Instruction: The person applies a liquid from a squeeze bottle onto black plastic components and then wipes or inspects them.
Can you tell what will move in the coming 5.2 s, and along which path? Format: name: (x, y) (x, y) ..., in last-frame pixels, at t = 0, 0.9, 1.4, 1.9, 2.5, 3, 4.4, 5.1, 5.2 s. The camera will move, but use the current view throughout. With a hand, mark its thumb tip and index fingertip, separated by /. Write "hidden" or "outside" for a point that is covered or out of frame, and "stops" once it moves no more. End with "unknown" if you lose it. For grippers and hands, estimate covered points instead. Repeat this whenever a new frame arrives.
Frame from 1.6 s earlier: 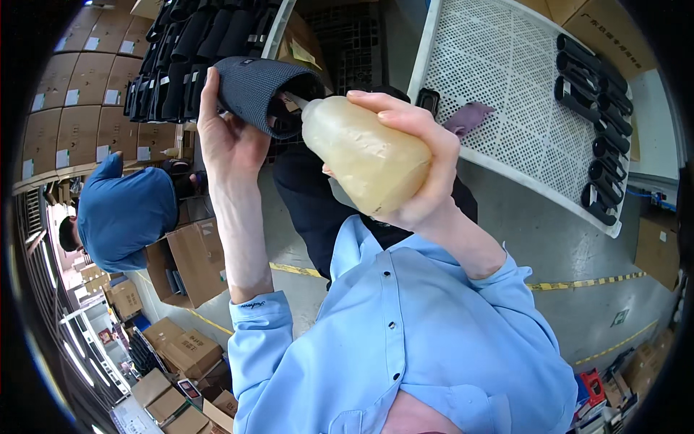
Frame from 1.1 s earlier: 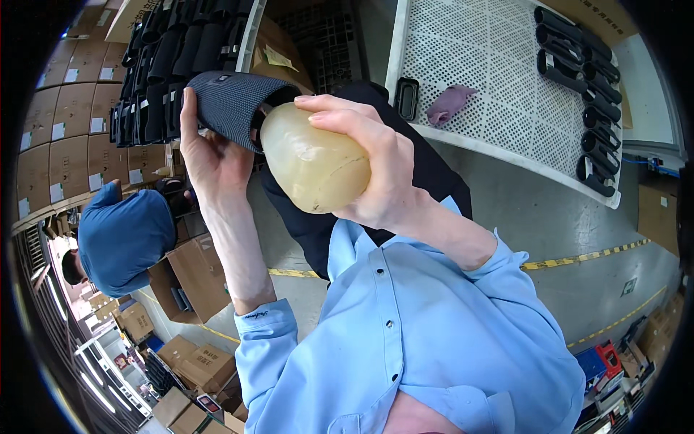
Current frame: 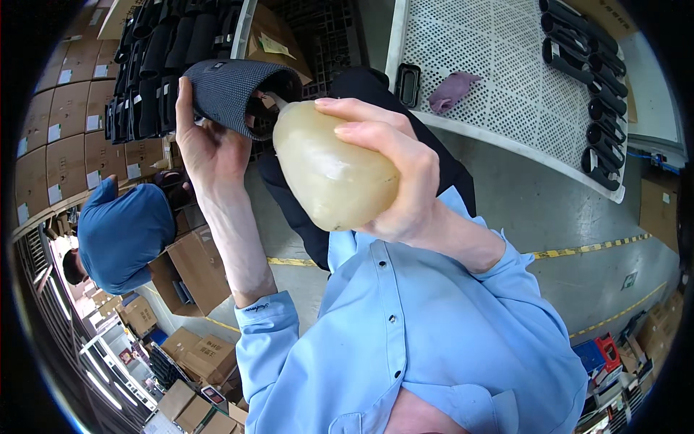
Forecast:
black fabric-covered speaker shell: (239, 95) (246, 96) (245, 101) (251, 106) (233, 136) (272, 167) (227, 162) (206, 180) (207, 180)
squeeze bottle of yellowish liquid: (332, 163) (337, 161) (523, 77) (516, 74) (515, 84) (441, 101) stops
left hand: (183, 87)/(213, 81) (186, 84)/(217, 82) (187, 98)/(220, 91) (197, 103)/(236, 83) (194, 134)/(233, 88) (242, 158)/(273, 118) (208, 178)/(226, 147) (188, 197)/(191, 158) (190, 197)/(195, 156)
right hand: (315, 188)/(344, 128) (324, 196)/(356, 130) (538, 77)/(508, 58) (519, 70)/(503, 60) (524, 89)/(494, 76) (316, 193)/(274, 145) (276, 199)/(247, 146) (264, 181)/(252, 122) (254, 183)/(228, 145)

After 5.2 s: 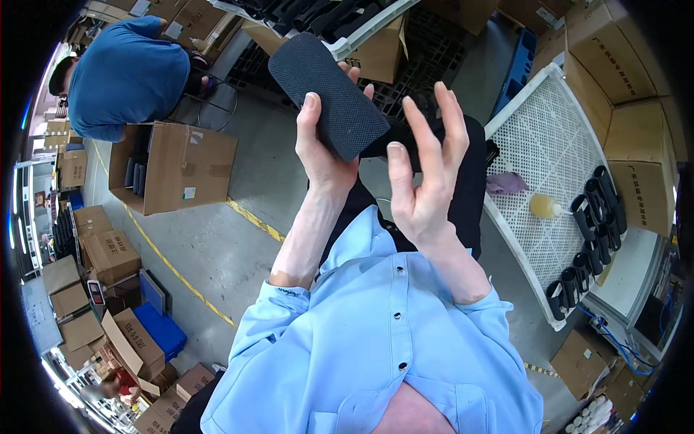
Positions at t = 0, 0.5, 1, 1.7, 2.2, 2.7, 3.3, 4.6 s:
black fabric-covered speaker shell: (329, 97) (327, 104) (323, 98) (338, 104) (357, 105) (368, 110) (376, 110) (493, 149)
left hand: (309, 96)/(324, 64) (326, 107)/(324, 80) (305, 95)/(316, 74) (332, 110)/(329, 82) (347, 106)/(339, 81) (353, 109)/(353, 87) (354, 109)/(369, 78) (453, 159)/(453, 127)
right hand: (392, 145)/(412, 98) (364, 157)/(362, 128) (377, 178)/(382, 156) (378, 162)/(380, 133) (376, 182)/(389, 146) (384, 169)/(402, 128) (417, 184)/(433, 152) (526, 146)/(511, 120)

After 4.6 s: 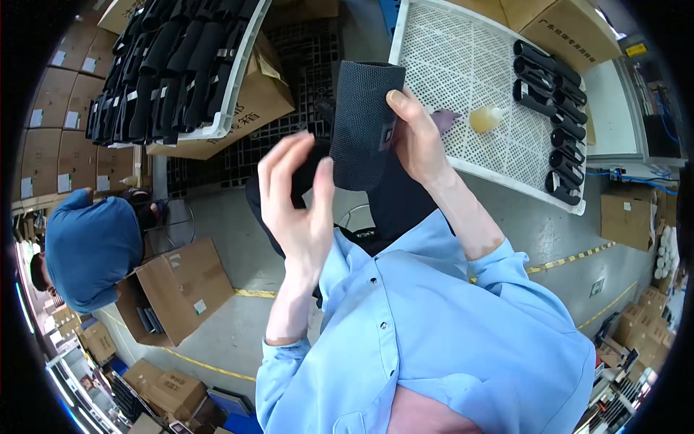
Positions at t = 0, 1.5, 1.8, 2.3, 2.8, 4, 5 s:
black fabric-covered speaker shell: (365, 125) (359, 185) (360, 188) (358, 193) (356, 194) stops
left hand: (331, 167)/(310, 141) (345, 166)/(353, 155) (346, 170)/(351, 159) (334, 167)/(345, 164) (335, 173)/(347, 170) (344, 184)/(347, 164) (338, 178)/(349, 168)
right hand: (390, 97)/(365, 85) (365, 147)/(346, 148) (365, 152)/(347, 152) (356, 167)/(356, 150) (353, 169)/(352, 149) (359, 161)/(347, 154) (356, 171)/(353, 152)

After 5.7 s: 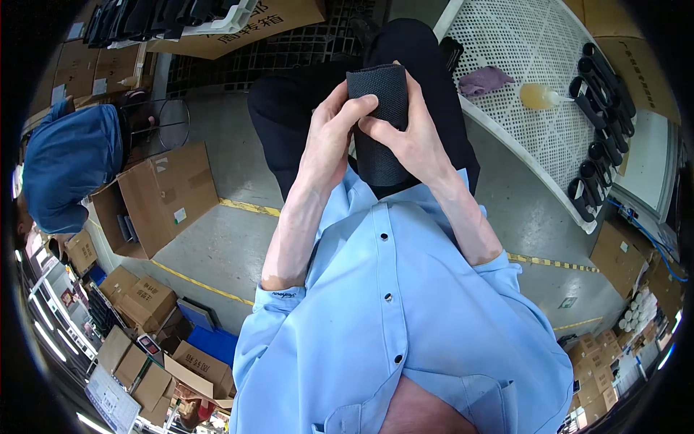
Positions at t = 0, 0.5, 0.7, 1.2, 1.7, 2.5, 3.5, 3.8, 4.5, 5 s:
black fabric-covered speaker shell: (381, 124) (385, 120) (393, 110) (391, 114) (396, 116) (394, 121) (394, 122) (388, 129) (373, 133) (349, 126)
left hand: (375, 88)/(376, 86) (361, 96)/(360, 78) (337, 110)/(331, 83) (368, 108)/(384, 73) (367, 121)/(390, 85) (367, 128)/(386, 89) (369, 126)/(384, 98) (368, 126)/(368, 92) (365, 105)/(352, 69) (323, 89)/(340, 81)
right hand: (365, 121)/(398, 68) (381, 108)/(386, 76) (397, 93)/(387, 74) (392, 100)/(382, 76) (388, 107)/(387, 70) (386, 117)/(388, 76) (384, 117)/(387, 75) (397, 111)/(374, 87) (385, 120)/(356, 94) (436, 73)/(397, 59)

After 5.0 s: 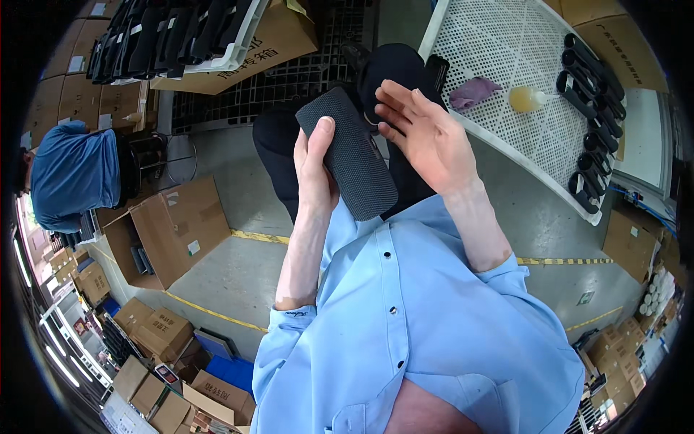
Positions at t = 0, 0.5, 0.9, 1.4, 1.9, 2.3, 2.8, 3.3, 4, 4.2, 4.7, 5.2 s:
black fabric-covered speaker shell: (348, 153) (351, 155) (356, 156) (364, 158) (346, 160) (347, 163) (339, 161) (340, 158) (340, 157) (349, 157) (357, 166) (355, 168)
left hand: (321, 122)/(336, 111) (322, 121)/(345, 115) (332, 120)/(350, 115) (337, 119)/(345, 107) (323, 135)/(321, 112) (320, 136)/(323, 114) (313, 134)/(312, 111) (305, 132)/(323, 102) (296, 135)/(317, 103) (288, 133)/(329, 97) (301, 134)/(338, 100) (311, 136)/(346, 102)
right hand: (421, 95)/(385, 86) (421, 94)/(384, 87) (405, 116)/(393, 102) (365, 135)/(354, 113) (355, 149)/(339, 120) (354, 150)/(336, 121) (351, 160)/(335, 134) (367, 169)/(350, 143) (368, 166)/(350, 144) (380, 160)/(367, 138) (370, 143)/(353, 119) (361, 151)/(346, 123)

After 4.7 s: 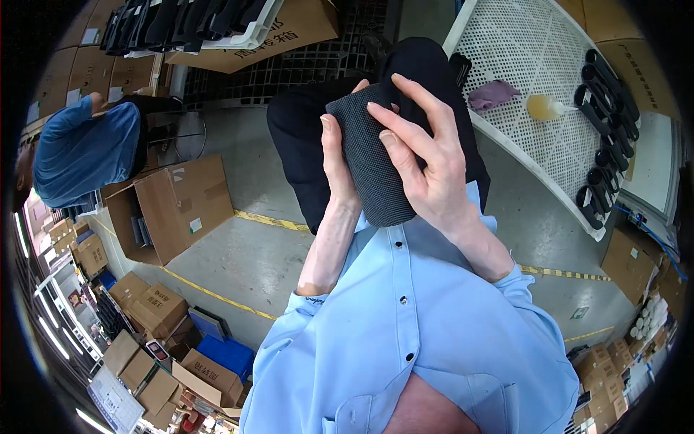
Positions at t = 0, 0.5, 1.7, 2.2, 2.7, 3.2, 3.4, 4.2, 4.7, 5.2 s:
black fabric-covered speaker shell: (373, 154) (371, 156) (369, 148) (347, 110) (345, 120) (356, 126) (357, 125) (120, 79) outside outside
left hand: (320, 116)/(359, 86) (330, 119)/(367, 89) (326, 117)/(341, 86) (300, 94)/(292, 66) (288, 97)/(307, 64) (287, 98)/(329, 63) (293, 94)/(328, 68) (101, 83)/(97, 90) (122, 0)/(136, 1) unknown
right hand: (391, 132)/(377, 106) (381, 139)/(369, 109) (374, 158)/(362, 127) (423, 135)/(417, 117) (375, 168)/(367, 138) (387, 140)/(385, 101) (379, 119)/(374, 82) (394, 37)/(386, 26) (398, 34)/(391, 25) (382, 32)/(377, 22)

